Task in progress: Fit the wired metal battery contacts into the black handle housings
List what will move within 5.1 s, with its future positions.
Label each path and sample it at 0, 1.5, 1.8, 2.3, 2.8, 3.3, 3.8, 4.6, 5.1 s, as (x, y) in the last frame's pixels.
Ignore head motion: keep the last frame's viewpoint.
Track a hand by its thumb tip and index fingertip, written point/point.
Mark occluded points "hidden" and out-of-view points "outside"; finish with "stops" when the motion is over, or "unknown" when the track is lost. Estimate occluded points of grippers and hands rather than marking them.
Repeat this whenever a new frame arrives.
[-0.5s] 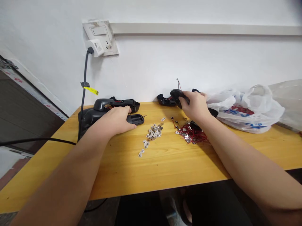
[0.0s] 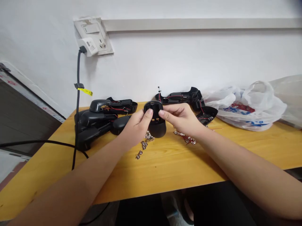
black handle housing: (155, 119) (159, 133) (159, 133) (159, 134) (160, 135) (160, 135) (160, 136) (158, 143) (168, 147)
small metal battery contact plate: hidden (160, 114) (161, 115) (167, 109) (168, 109) (160, 115) (158, 117) (160, 122) (161, 124)
left hand: (155, 108)/(156, 118) (160, 121)/(162, 115) (160, 122)/(163, 117) (160, 123)/(162, 118) (161, 124)/(163, 118) (160, 125)/(164, 118) (161, 125)/(163, 118) (158, 121)/(153, 132) (159, 125)/(158, 137)
right hand: (160, 111)/(157, 118) (164, 113)/(162, 113) (163, 115)/(163, 113) (163, 110)/(164, 101) (162, 111)/(161, 108) (163, 115)/(156, 114) (162, 118)/(161, 120) (164, 124)/(163, 125) (164, 126)/(162, 126)

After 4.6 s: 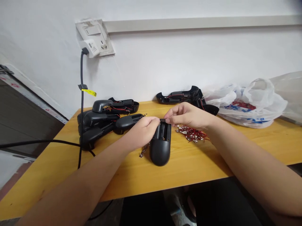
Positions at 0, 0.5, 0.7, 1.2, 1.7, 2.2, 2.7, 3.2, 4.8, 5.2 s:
black handle housing: (161, 141) (171, 145) (171, 143) (158, 115) (139, 112) (145, 117) (145, 117) (148, 119) (150, 119) (151, 120)
metal battery contact with red wire: hidden hidden hidden hidden (174, 118) (174, 118) (173, 117) (174, 117) (164, 122) (164, 122)
left hand: (160, 119)/(155, 131) (161, 123)/(161, 136) (161, 122)/(160, 134) (166, 128)/(155, 102) (140, 110)/(144, 103) (144, 112)/(150, 104) (144, 114)/(150, 106) (147, 109)/(154, 108) (167, 128)/(157, 113) (167, 130)/(159, 109)
right hand: (166, 122)/(165, 123) (166, 124)/(164, 125) (165, 122)/(163, 123) (169, 103)/(173, 99) (158, 145)/(153, 142) (158, 142)/(158, 142) (177, 122)/(177, 121) (171, 111)/(174, 112) (164, 125)/(167, 134) (163, 125)/(168, 134)

